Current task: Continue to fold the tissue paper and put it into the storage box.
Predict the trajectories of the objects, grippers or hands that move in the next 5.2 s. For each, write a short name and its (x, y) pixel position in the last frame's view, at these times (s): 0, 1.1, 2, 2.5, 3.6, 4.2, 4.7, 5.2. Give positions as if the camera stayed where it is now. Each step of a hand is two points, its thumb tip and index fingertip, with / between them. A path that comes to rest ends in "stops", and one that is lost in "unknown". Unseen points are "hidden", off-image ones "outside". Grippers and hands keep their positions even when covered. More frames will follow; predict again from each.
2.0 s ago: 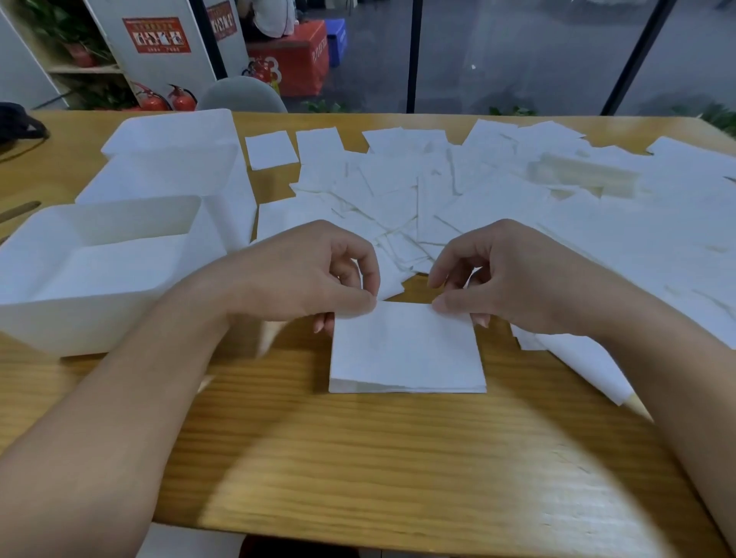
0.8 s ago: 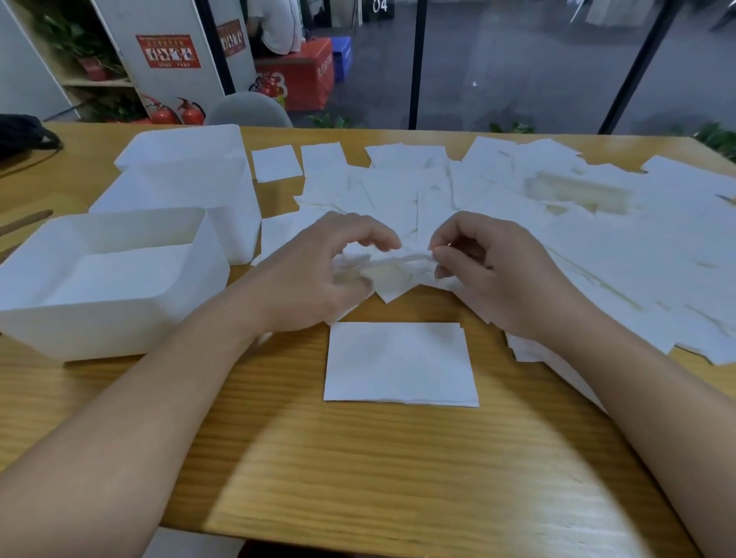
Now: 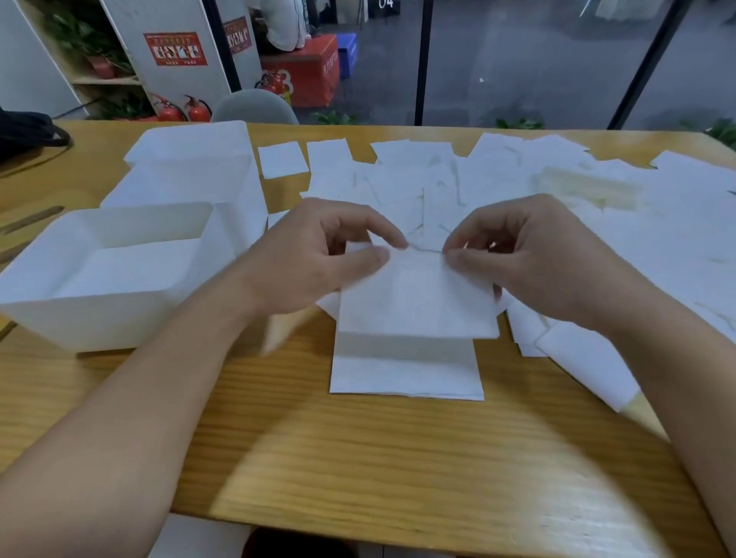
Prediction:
white folded tissue: (419, 292) (400, 344) (408, 344) hidden hidden hidden hidden hidden
white folded tissue: hidden (363, 250) (409, 238) (410, 337) (406, 342) stops
white folded tissue: hidden hidden hidden hidden (351, 275) (387, 281) (431, 249) (408, 267)
left hand: (381, 249)/(397, 245) (368, 252)/(367, 259) (378, 238)/(378, 241) (373, 311)/(404, 275) (341, 264)/(349, 262) (384, 253)/(401, 256) (385, 249)/(394, 219) (382, 230)/(389, 222)
right hand: (456, 252)/(455, 261) (401, 342)/(396, 326) (459, 230)/(458, 240) (443, 299)/(436, 283) (425, 309)/(425, 309) (440, 279)/(404, 254) (460, 239)/(454, 221) (453, 237)/(450, 216)

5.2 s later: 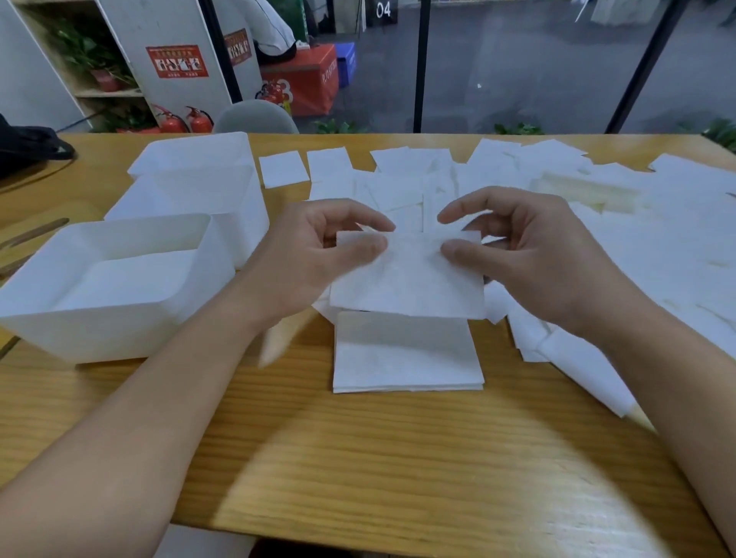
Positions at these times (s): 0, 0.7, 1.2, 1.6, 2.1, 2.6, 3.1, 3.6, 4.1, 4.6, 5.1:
white folded tissue: (408, 275) (411, 345) (410, 348) (410, 348) (410, 348) (410, 348) hidden hidden hidden hidden hidden
white folded tissue: hidden hidden (352, 276) (357, 281) (413, 270) (413, 273) (410, 343) stops
white folded tissue: hidden hidden hidden hidden hidden hidden hidden (345, 271) (400, 270) (396, 264) (412, 270)
left hand: (382, 239)/(389, 231) (374, 285)/(378, 270) (355, 272)/(354, 271) (363, 258)/(363, 263) (378, 249)/(386, 237) (383, 264)/(392, 226) (379, 336)/(397, 267) (360, 274)/(361, 260) (386, 263)/(389, 267) (363, 233)/(374, 235) (366, 234)/(371, 239)
right hand: (452, 245)/(448, 224) (436, 323)/(442, 302) (417, 333)/(421, 325) (417, 314)/(405, 279) (428, 262)/(437, 271) (449, 256)/(447, 253) (432, 330)/(430, 306) (419, 325)/(421, 322) (416, 297)/(410, 249) (452, 252)/(464, 262) (459, 229)/(454, 239)

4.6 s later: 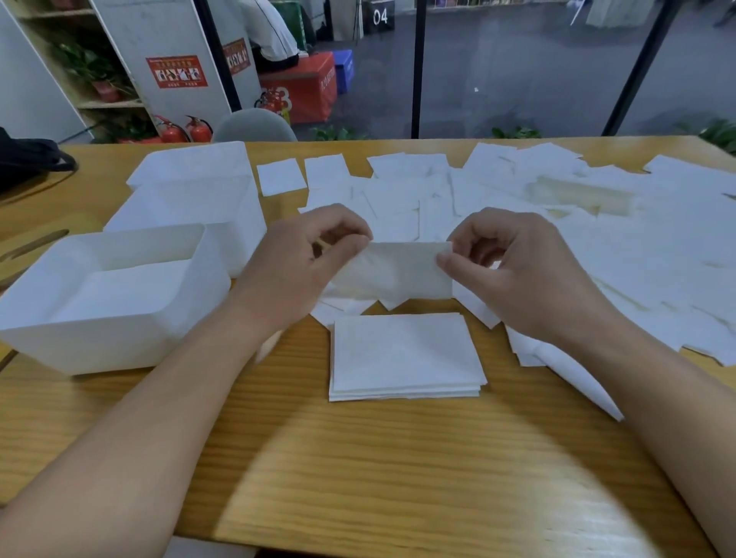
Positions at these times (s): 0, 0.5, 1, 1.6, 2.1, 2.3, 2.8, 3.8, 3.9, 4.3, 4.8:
white folded tissue: (391, 270) (407, 277) (409, 351) (410, 354) (410, 354) (410, 354) (410, 354) (410, 354) (410, 354) hidden hidden
white folded tissue: hidden hidden (353, 291) (340, 295) (340, 297) (341, 297) (340, 294) (390, 277) (401, 288) (406, 344) (407, 353)
left hand: (359, 240)/(370, 242) (361, 242)/(366, 246) (364, 314)/(376, 293) (350, 297)/(353, 284) (346, 282)/(360, 279) (328, 300)/(361, 281) (344, 270)/(350, 277) (372, 256)/(377, 267) (380, 262)/(387, 271) (376, 307)/(393, 285) (350, 279)/(335, 272)
right hand: (447, 258)/(459, 267) (453, 235)/(448, 245) (434, 315)/(447, 317) (418, 323)/(426, 323) (419, 323)/(424, 323) (419, 323)/(425, 323) (419, 322)/(425, 322) (429, 261)/(432, 240) (430, 259)/(428, 234) (446, 307)/(443, 310) (422, 328)/(430, 313)

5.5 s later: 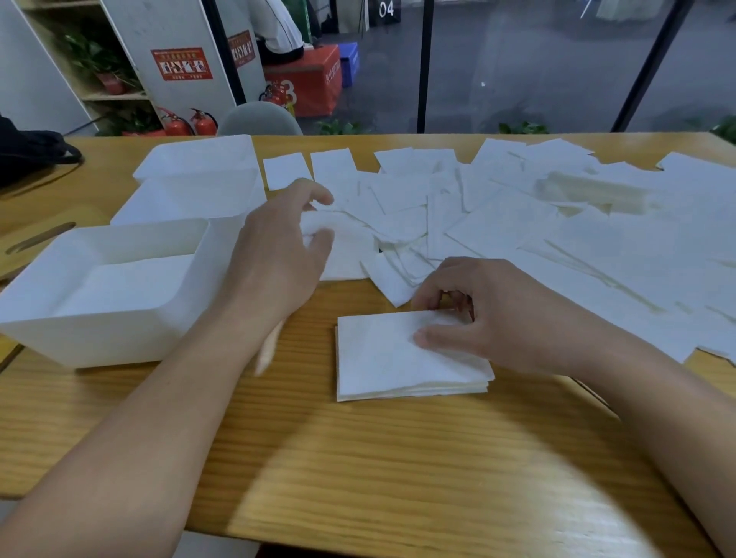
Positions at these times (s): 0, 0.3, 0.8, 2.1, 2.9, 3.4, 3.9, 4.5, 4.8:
white folded tissue: (338, 246) (387, 243) (407, 340) (413, 358) (413, 358) hidden hidden hidden hidden
white folded tissue: (389, 280) (389, 280) (389, 280) (377, 262) (420, 304) (413, 348) stops
white folded tissue: hidden hidden hidden hidden hidden hidden (397, 258) (414, 265) (415, 271)
left hand: (327, 227)/(333, 201) (369, 228)/(374, 199) (389, 300)/(399, 274) (350, 232)/(354, 238) (383, 274)/(396, 253) (387, 324)/(393, 286) (385, 249)/(381, 249) (396, 289)/(398, 293) (384, 261)/(394, 266)
right hand: (420, 334)/(424, 319) (433, 251)/(445, 202) (439, 286)/(434, 290) (421, 301)/(429, 288) (445, 260)/(438, 262) (431, 313)/(439, 300) (424, 308)/(429, 308) (435, 285)/(432, 227) (467, 260)/(436, 255)

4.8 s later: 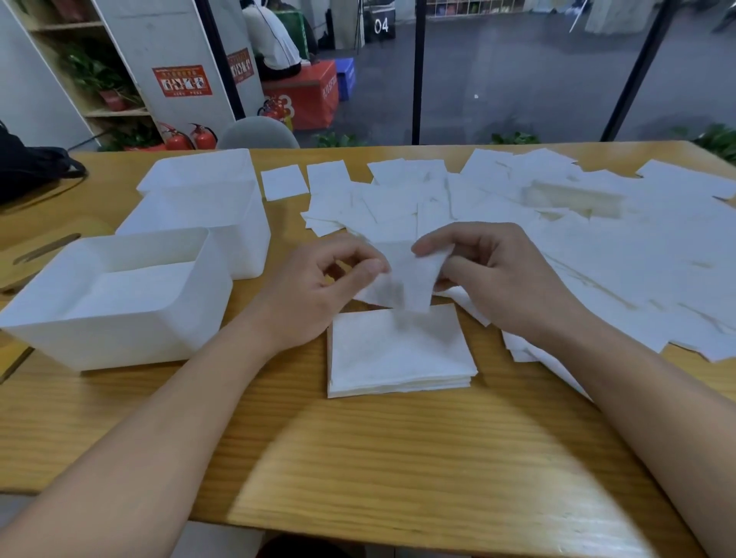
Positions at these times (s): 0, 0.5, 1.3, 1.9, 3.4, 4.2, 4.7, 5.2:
stack of folded white tissues: (400, 351) (400, 351) (396, 361) (388, 360) (348, 366) (364, 379) (132, 370) (84, 274)
white folded tissue: (403, 274) (401, 266) (397, 346) hidden hidden hidden hidden hidden
left hand: (373, 264)/(383, 269) (369, 253)/(367, 220) (374, 348)/(360, 304) (367, 350)/(313, 262) (332, 360)/(270, 271) (303, 340)/(267, 267) (29, 375)/outside outside/(16, 269)
right hand: (451, 263)/(422, 258) (434, 256)/(434, 222) (412, 352)/(421, 291) (403, 356)/(425, 323) (403, 290)/(397, 279) (425, 350)/(420, 369) (209, 343)/(233, 297) (140, 223)/(161, 200)

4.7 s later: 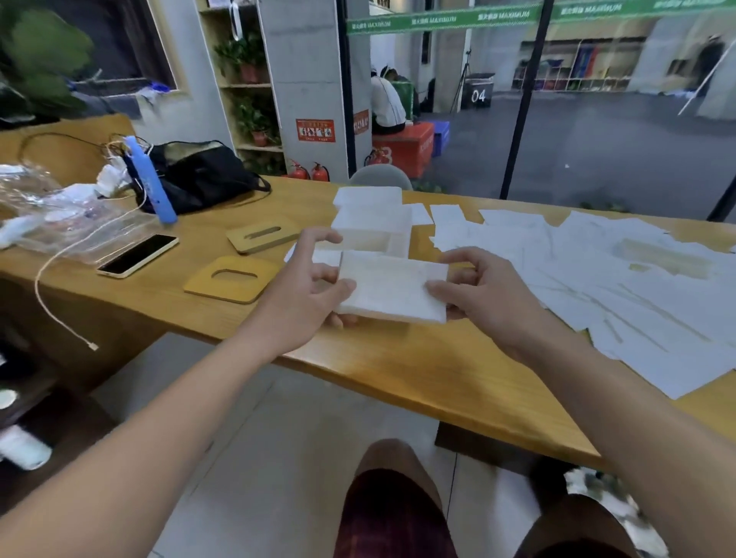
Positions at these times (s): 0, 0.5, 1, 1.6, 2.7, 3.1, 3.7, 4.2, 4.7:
stack of folded white tissues: (392, 286) (343, 244) (344, 258) hidden (348, 256) stops
white folded tissue: hidden hidden hidden hidden (518, 271) (525, 267) (524, 282) (505, 321) (506, 318)
left hand: (351, 277)/(341, 240) (300, 226)/(310, 234) (311, 240)/(320, 253) (402, 236)/(405, 247) (505, 267)/(507, 270) (508, 268)/(515, 256) (513, 261)/(514, 266) (499, 303)/(490, 296) (503, 302)/(505, 292)
right hand: (428, 282)/(437, 264) (376, 220)/(388, 210) (364, 240)/(373, 226) (411, 244)/(413, 243) (530, 275)/(534, 280) (539, 265)/(537, 270) (554, 256)/(552, 247) (531, 295)/(542, 288) (545, 295)/(551, 300)

